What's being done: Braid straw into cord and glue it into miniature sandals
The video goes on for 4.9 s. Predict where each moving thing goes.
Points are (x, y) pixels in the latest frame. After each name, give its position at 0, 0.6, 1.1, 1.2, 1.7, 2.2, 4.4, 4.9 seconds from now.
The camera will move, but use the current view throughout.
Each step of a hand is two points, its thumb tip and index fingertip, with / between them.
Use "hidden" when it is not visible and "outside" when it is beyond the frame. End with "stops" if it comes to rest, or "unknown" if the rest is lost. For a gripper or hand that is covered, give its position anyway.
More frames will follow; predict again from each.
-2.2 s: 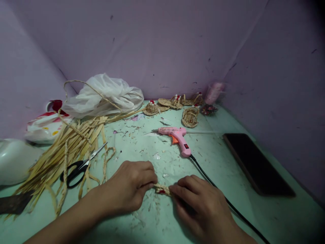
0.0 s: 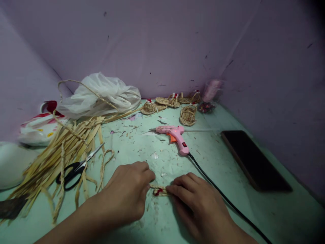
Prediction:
braided straw cord with coiled end: (159, 191) (167, 192) (166, 193) (166, 193) (168, 192) (171, 193) (144, 199) (148, 203)
left hand: (146, 187)/(150, 192) (159, 194)/(163, 194) (160, 195)/(162, 200) (160, 196)/(161, 201) (158, 196)/(165, 187) (163, 195)/(165, 200) (151, 217)/(147, 221) (157, 216)/(145, 222)
right hand: (176, 198)/(164, 192) (178, 194)/(172, 193) (177, 195)/(172, 197) (177, 195)/(170, 198) (186, 195)/(178, 197) (185, 196)/(178, 198) unknown

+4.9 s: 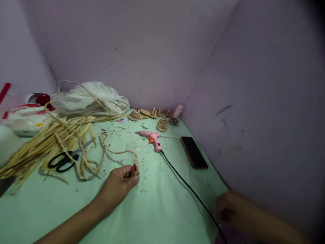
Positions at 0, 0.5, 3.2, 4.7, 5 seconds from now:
pink hot glue gun: (153, 137) (153, 137) (163, 163) (155, 135) (155, 135)
braided straw cord with coiled end: (135, 170) (132, 166) (130, 164) (133, 163) (133, 163)
left hand: (140, 176)/(132, 181) (137, 169)/(137, 171) (135, 168)/(132, 176) (133, 170)/(129, 182) (134, 171)/(129, 182)

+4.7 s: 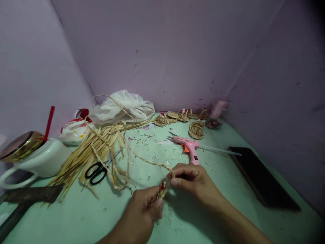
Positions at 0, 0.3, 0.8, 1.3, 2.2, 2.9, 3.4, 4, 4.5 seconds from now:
braided straw cord with coiled end: (163, 189) (163, 190) (163, 191) (164, 192) (163, 192) (154, 194) (159, 194) (161, 194) (161, 195)
left hand: (164, 199)/(160, 215) (165, 200)/(160, 215) (164, 201)/(159, 216) (162, 202)/(158, 214) (160, 203)/(157, 216) (156, 200)/(159, 202) (154, 198)/(157, 197) (157, 198)/(158, 200) (157, 198)/(157, 201)
right hand: (169, 181)/(169, 180) (168, 182)/(167, 181) (167, 183)/(166, 183) (168, 178)/(168, 177) (164, 176)/(164, 178) (165, 197)/(156, 192) (162, 198)/(156, 192) (166, 197)/(160, 197) (168, 198)/(161, 197)

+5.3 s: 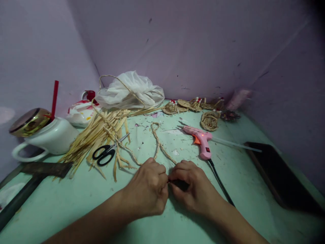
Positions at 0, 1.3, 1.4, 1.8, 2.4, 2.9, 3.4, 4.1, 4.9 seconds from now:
braided straw cord with coiled end: (168, 182) (163, 180) (165, 181) (165, 180) (167, 180) (169, 179) (167, 180) (164, 173) (173, 174)
left hand: (164, 186)/(163, 190) (155, 188)/(160, 183) (154, 187)/(155, 186) (157, 182)/(155, 188) (163, 182)/(162, 183) (166, 181)/(165, 185) (164, 181)/(166, 184) (164, 173)/(163, 175) (170, 177)/(171, 185)
right hand: (175, 186)/(170, 187) (180, 183)/(174, 181) (183, 182)/(176, 181) (176, 179)/(171, 182) (176, 183)/(173, 185) (174, 182)/(171, 185) (178, 184)/(174, 188) (209, 157)/(218, 181) (192, 167)/(183, 162)

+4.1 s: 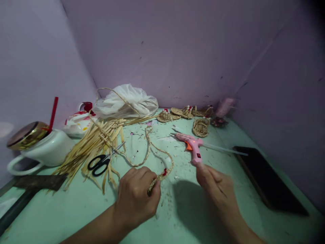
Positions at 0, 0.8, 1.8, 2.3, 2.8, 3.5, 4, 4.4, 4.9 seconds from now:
pink hot glue gun: (193, 144) (193, 144) (225, 164) (209, 179) (207, 179) (205, 181) (199, 147) (183, 140) (185, 142)
braided straw cord with coiled end: (157, 180) (165, 181) (156, 173) (157, 171) (157, 172) (157, 174) (157, 174) stops
left hand: (157, 181)/(157, 183) (163, 184)/(164, 193) (154, 174)/(158, 180) (153, 173)/(158, 179) (153, 174)/(157, 181) (153, 175)/(159, 179) (155, 176)/(159, 180) (155, 179)/(159, 183) (160, 180)/(162, 186)
right hand: (196, 163)/(206, 186) (181, 173)/(175, 169) (218, 179)/(206, 170) (212, 195)/(201, 186) (209, 197)/(199, 182) (209, 198)/(198, 184) (198, 158)/(198, 164) (183, 147)/(183, 149) (164, 182)/(165, 176)

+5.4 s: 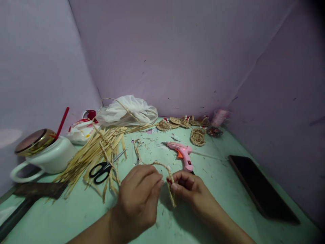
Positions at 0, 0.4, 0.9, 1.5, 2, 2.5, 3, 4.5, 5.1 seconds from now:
braided straw cord with coiled end: (171, 190) (174, 183) (175, 177) (176, 176) (174, 178) (171, 181) (169, 186) (172, 170) (171, 192)
left hand: (158, 183)/(165, 181) (164, 167)/(166, 170) (170, 165)/(166, 177) (177, 172)/(171, 181) (177, 171)/(171, 181) (176, 172)/(168, 182) (175, 175)/(167, 180) (166, 184)/(172, 178) (139, 155)/(138, 153)
right hand: (169, 185)/(170, 185) (174, 182)/(174, 184) (177, 173)/(175, 171) (178, 173)/(176, 171) (178, 173)/(175, 170) (178, 175)/(172, 169) (174, 175)/(172, 174) (181, 176)/(180, 177) (186, 190)/(189, 189)

